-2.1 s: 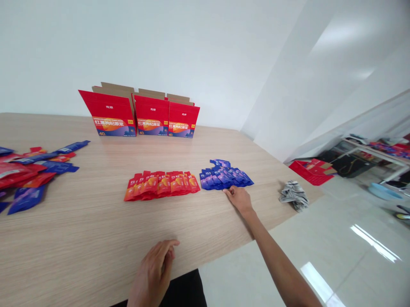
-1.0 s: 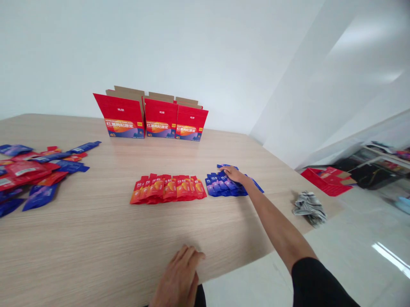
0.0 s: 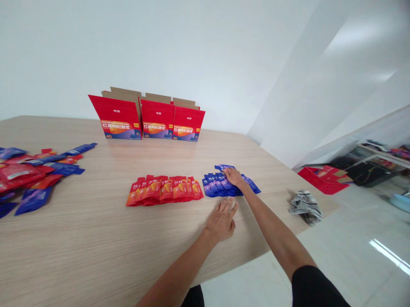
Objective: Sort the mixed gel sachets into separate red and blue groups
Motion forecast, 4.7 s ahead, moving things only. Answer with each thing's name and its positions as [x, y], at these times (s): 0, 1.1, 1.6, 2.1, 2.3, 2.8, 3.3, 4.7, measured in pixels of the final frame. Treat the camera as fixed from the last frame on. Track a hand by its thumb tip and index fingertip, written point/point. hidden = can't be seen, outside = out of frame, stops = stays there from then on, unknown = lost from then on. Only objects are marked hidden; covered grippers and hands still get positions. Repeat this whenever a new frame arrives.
blue gel sachet: [225, 168] [224, 168] [221, 164] [213, 164] stops
left hand: [234, 222]/[237, 204] [214, 252]/[220, 229] [149, 267]/[162, 242] unknown
right hand: [224, 170]/[220, 171] [227, 169]/[226, 167] [220, 166]/[221, 165] [211, 165]/[216, 166] [211, 165]/[215, 165] [205, 178]/[202, 172] [178, 246]/[170, 242] [151, 247]/[159, 216]

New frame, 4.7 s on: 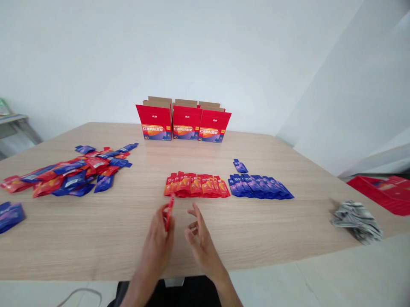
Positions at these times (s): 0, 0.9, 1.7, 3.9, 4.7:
red gel sachet: [169, 213] [202, 175] [200, 183] [200, 187] [200, 187]
left hand: [167, 217]/[166, 205] [183, 232]/[174, 215] [179, 233]/[173, 216] unknown
right hand: [188, 228]/[193, 206] [200, 179]/[206, 170] [194, 185]/[202, 180] [209, 231]/[202, 229] [174, 226]/[182, 204]

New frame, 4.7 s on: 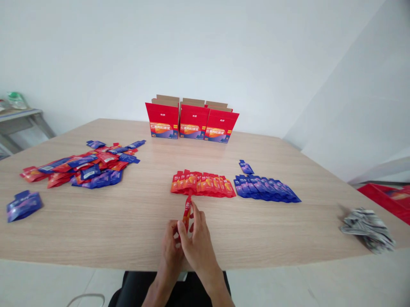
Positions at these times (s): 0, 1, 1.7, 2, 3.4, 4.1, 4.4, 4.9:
red gel sachet: [187, 213] [199, 174] [194, 180] [194, 180] [198, 181] stops
blue gel sachet: [24, 206] [24, 206] [24, 206] [24, 206] [24, 206] [88, 216] [115, 221] [211, 224]
left hand: [186, 230]/[183, 227] [175, 224]/[173, 214] [179, 226]/[176, 215] [179, 227]/[177, 215] [67, 205]/[40, 208] unknown
right hand: [181, 222]/[189, 201] [196, 179]/[204, 170] [194, 182]/[201, 176] [192, 182]/[201, 177] [196, 236]/[192, 242] [197, 235]/[193, 242] [195, 236]/[188, 226] [202, 246]/[221, 220]

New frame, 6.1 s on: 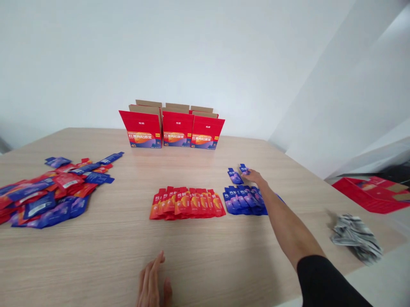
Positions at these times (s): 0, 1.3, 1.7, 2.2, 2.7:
left hand: [162, 276]/[161, 254] [163, 276]/[164, 256] [162, 277]/[167, 257] [163, 278]/[169, 258] [119, 256]/[121, 240]
right hand: [241, 174]/[244, 171] [239, 176]/[242, 177] [229, 178]/[236, 172] [230, 180]/[235, 173] [231, 174]/[235, 165]

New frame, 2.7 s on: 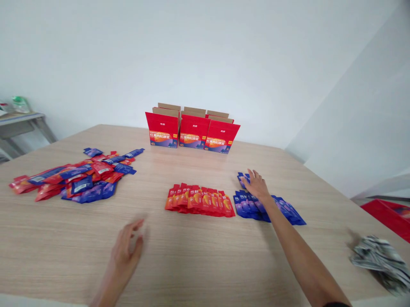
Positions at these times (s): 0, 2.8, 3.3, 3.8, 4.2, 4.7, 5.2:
blue gel sachet: [81, 184] hidden [258, 181] stops

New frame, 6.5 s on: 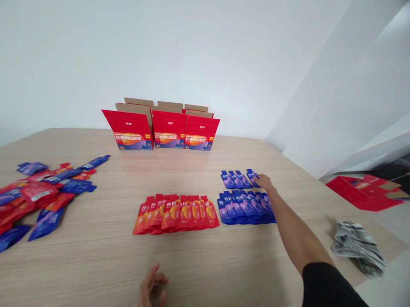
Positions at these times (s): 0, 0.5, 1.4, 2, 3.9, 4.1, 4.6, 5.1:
blue gel sachet: [257, 176] [249, 179] [250, 179] [251, 180] [245, 178] stops

